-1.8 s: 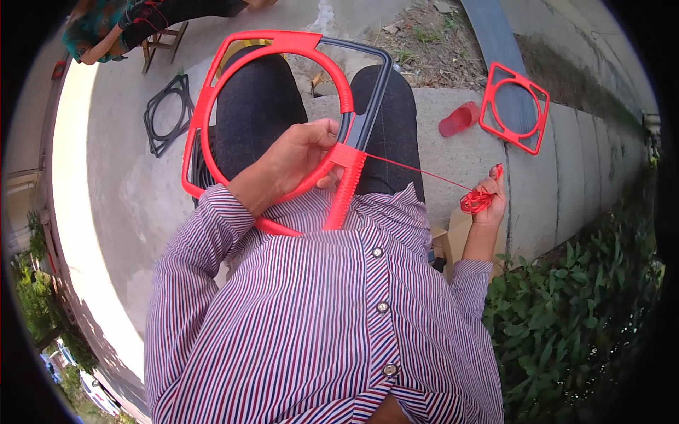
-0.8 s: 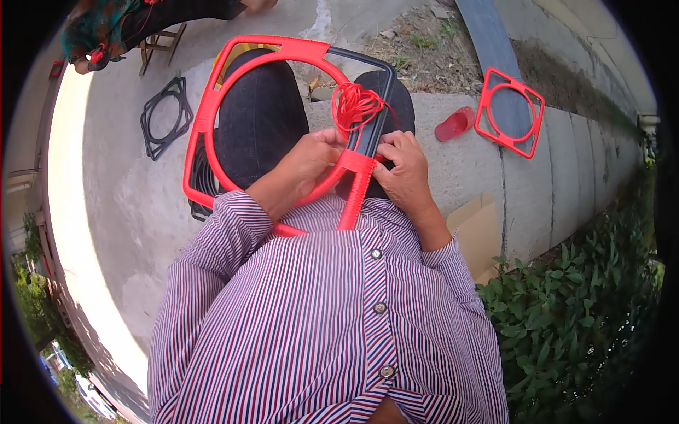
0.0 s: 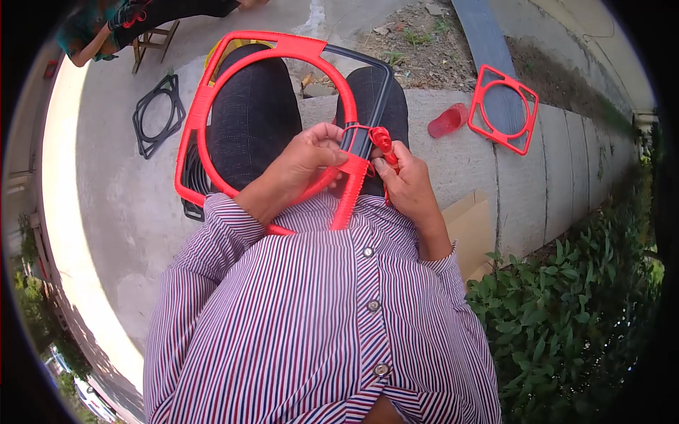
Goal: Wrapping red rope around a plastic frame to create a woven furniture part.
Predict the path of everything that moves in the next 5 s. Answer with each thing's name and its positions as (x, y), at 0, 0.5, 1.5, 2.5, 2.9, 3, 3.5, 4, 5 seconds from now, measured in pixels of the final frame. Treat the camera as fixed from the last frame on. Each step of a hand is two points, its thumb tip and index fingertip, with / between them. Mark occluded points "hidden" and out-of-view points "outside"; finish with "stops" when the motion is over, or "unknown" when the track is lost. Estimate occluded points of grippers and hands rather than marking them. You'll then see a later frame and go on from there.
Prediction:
black plastic frame partly wrapped in red: (276, 129) (274, 131) (279, 129) (276, 128) (274, 136) (275, 134) (281, 128) (284, 110) (277, 110)
bundle of red rope: (386, 148) (466, 212) (331, 126) (418, 185) (427, 175) (436, 155) (372, 125) (370, 112) (340, 89)
left hand: (343, 151)/(344, 140) (349, 155)/(342, 137) (340, 140)/(350, 137) (339, 135)/(350, 140) (335, 146)/(345, 149) (337, 139)/(348, 142) (347, 142)/(348, 133) (345, 129)/(347, 120) (346, 134)/(345, 124)
right hand: (389, 158)/(389, 151) (483, 208)/(475, 185) (361, 157)/(360, 139) (407, 182)/(405, 186) (417, 167)/(414, 164) (427, 147)/(424, 140) (389, 135)/(402, 132) (373, 141)/(377, 127) (371, 134)/(368, 125)

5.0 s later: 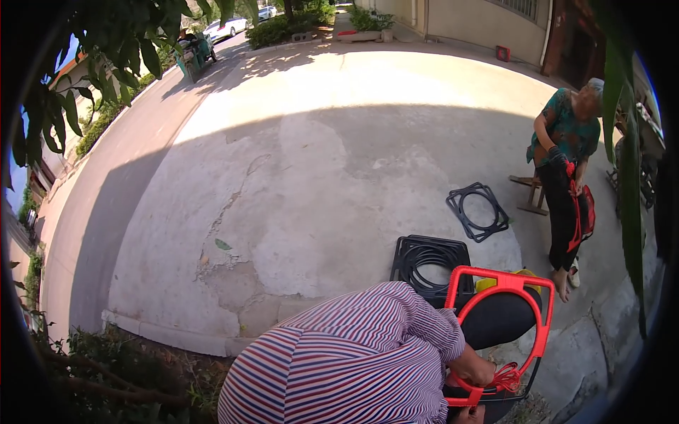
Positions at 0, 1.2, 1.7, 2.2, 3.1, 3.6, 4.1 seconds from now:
bundle of red rope: (506, 377) hidden (478, 415) (476, 417) (472, 419) (467, 421) (465, 422)
left hand: (474, 385)/(481, 384) (465, 385)/(474, 381) (461, 384)/(472, 381) (462, 384)/(474, 384) (466, 391)/(470, 388) (477, 393)/(476, 399) (476, 393)/(475, 400)
right hand: (473, 402)/(479, 398) (492, 404)/(487, 401) (497, 405)/(491, 403) unknown

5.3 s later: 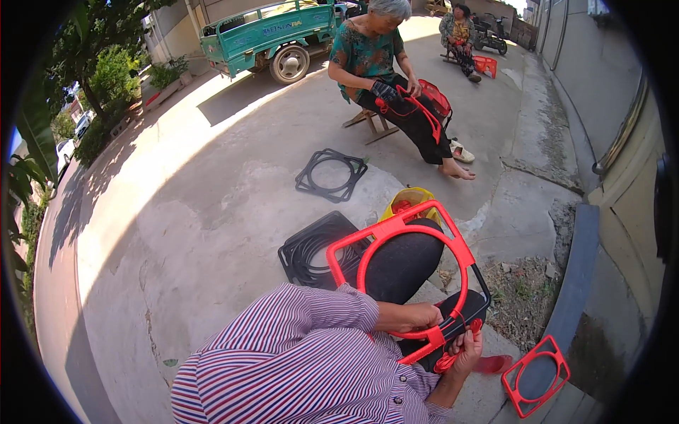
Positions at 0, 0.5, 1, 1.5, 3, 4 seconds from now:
bundle of red rope: (455, 352) (455, 358) (490, 406) (463, 364) (434, 359) (442, 344)
left hand: (434, 332)/(440, 329) (434, 330)/(444, 326) (436, 320)/(447, 319) (433, 325)/(433, 323) (437, 314)/(442, 325) (440, 313)/(441, 326)
right hand: (471, 330)/(470, 326) (471, 334)/(471, 331) (522, 393)/(519, 389) (462, 353)/(467, 349) (426, 362)/(452, 340) (437, 341)/(468, 324)

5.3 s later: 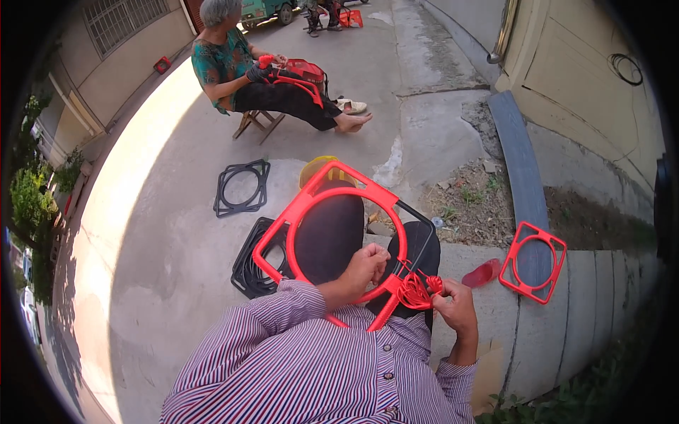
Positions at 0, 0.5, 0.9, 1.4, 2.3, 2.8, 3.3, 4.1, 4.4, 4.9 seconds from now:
bundle of red rope: (418, 290) (487, 315) (463, 312) (444, 317) (414, 274) (417, 279) (430, 280) (395, 258) (404, 259) (428, 285)
left hand: (386, 250)/(388, 257) (388, 261)/(405, 256) (387, 266)/(401, 266) (384, 264)/(399, 264) (393, 267)/(398, 267) (391, 263)/(395, 262) (391, 268)/(399, 268) (386, 252)/(389, 240) (385, 276)/(392, 270) (387, 264)/(395, 260)
right hand: (435, 296)/(434, 291) (499, 295)/(494, 289) (454, 298)/(452, 305) (441, 304)/(439, 308) (405, 278)/(404, 287) (407, 284)/(406, 291) (420, 282)/(420, 288) (397, 263)/(399, 239) (408, 287)/(418, 282) (445, 297)/(447, 294)

